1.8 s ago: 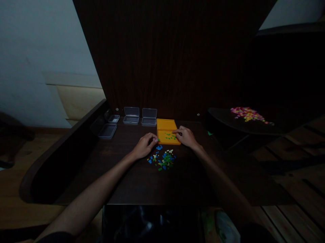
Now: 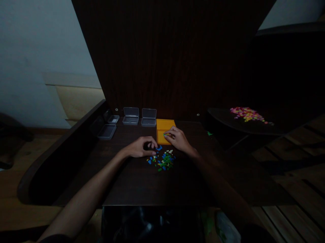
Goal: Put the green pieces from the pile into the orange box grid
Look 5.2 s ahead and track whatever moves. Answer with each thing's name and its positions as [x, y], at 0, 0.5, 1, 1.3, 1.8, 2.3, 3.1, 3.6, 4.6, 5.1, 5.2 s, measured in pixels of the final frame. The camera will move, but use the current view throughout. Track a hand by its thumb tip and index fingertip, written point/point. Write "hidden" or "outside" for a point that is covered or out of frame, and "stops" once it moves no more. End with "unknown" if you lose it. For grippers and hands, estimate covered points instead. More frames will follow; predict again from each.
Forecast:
small green piece: hidden hidden hidden hidden hidden hidden [154, 159] [176, 133] stops
left hand: [156, 153]/[157, 149] [153, 162]/[155, 161] [152, 161]/[155, 162] [153, 162]/[156, 163] [150, 150]/[151, 151] [150, 141]/[152, 145] [151, 142]/[152, 146] [151, 145]/[153, 149] stops
right hand: [165, 136]/[163, 136] [165, 137]/[163, 135] [167, 135]/[164, 134] [165, 144]/[161, 146] [157, 163]/[155, 163] [156, 164]/[154, 162] [156, 161]/[155, 160] [177, 132]/[177, 133] stops

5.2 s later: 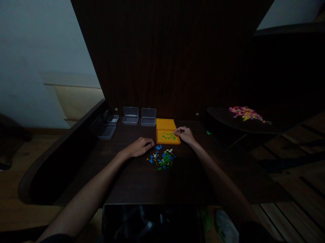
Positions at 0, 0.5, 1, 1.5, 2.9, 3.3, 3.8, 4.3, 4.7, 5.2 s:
small green piece: hidden hidden hidden hidden hidden hidden hidden hidden [162, 147] [161, 134]
left hand: [154, 145]/[154, 148] [153, 146]/[157, 147] [153, 147]/[158, 146] [156, 151]/[160, 151] [161, 152]/[164, 153] [161, 153]/[163, 153] [161, 153]/[163, 154] [161, 153]/[164, 154] [161, 148]/[162, 149] [159, 133]/[160, 134]
right hand: [175, 133]/[174, 133] [174, 135]/[173, 133] [176, 133]/[174, 134] [171, 154]/[169, 154] [170, 155]/[169, 155] [170, 156]/[167, 154] [169, 155]/[166, 155] [169, 154]/[167, 155] [169, 151]/[168, 152] [170, 143]/[170, 145]

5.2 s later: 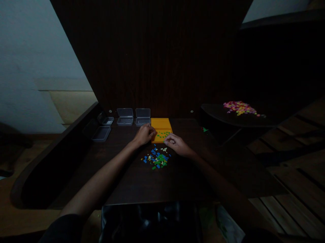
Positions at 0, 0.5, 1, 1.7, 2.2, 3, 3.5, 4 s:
small green piece: [165, 141] [167, 138] [166, 137] [157, 133] [156, 134] hidden hidden hidden
left hand: [154, 133]/[156, 133] [154, 131]/[157, 132] [164, 139]/[167, 137] [155, 131]/[157, 131] [153, 134]/[155, 134] [166, 142]/[166, 139] [159, 137]/[160, 136] [155, 135]/[157, 134]
right hand: [165, 142]/[165, 143] [166, 139]/[167, 140] [167, 138]/[168, 139] [168, 137]/[168, 135] [168, 138]/[168, 136] [166, 139]/[166, 138] [164, 149]/[164, 149] [162, 162]/[163, 161]

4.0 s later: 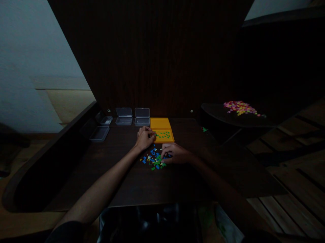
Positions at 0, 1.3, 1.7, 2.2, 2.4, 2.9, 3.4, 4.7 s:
small green piece: [162, 159] [165, 140] [164, 139] [157, 132] stops
left hand: [154, 135]/[156, 135] [157, 138]/[161, 134] [163, 142]/[164, 139] [155, 132]/[156, 131] [156, 132]/[157, 132] [154, 131]/[156, 131] [156, 153]/[160, 152] [158, 156]/[159, 156]
right hand: [162, 163]/[162, 161] [165, 141]/[166, 142] [166, 140]/[166, 140] [167, 138]/[167, 136] [167, 138]/[166, 137] [166, 141]/[165, 141] [162, 158]/[159, 156] [164, 157]/[163, 157]

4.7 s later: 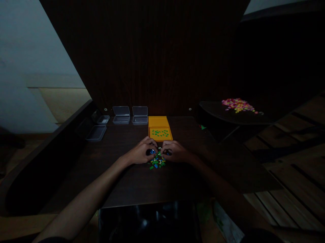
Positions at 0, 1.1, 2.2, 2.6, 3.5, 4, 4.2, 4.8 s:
small green piece: [161, 153] [168, 134] [161, 130] hidden hidden hidden hidden hidden
left hand: [156, 155]/[158, 155] [159, 154]/[159, 156] [151, 138]/[152, 140] [150, 136]/[151, 139] [149, 135]/[149, 135] [148, 135]/[149, 136] [148, 137]/[150, 137] [157, 152]/[159, 153]
right hand: [162, 156]/[161, 156] [169, 134]/[169, 136] [163, 132]/[159, 131] [152, 138]/[151, 137] [157, 133]/[157, 134] [155, 136]/[154, 136] [156, 135]/[154, 135] [163, 152]/[161, 153]

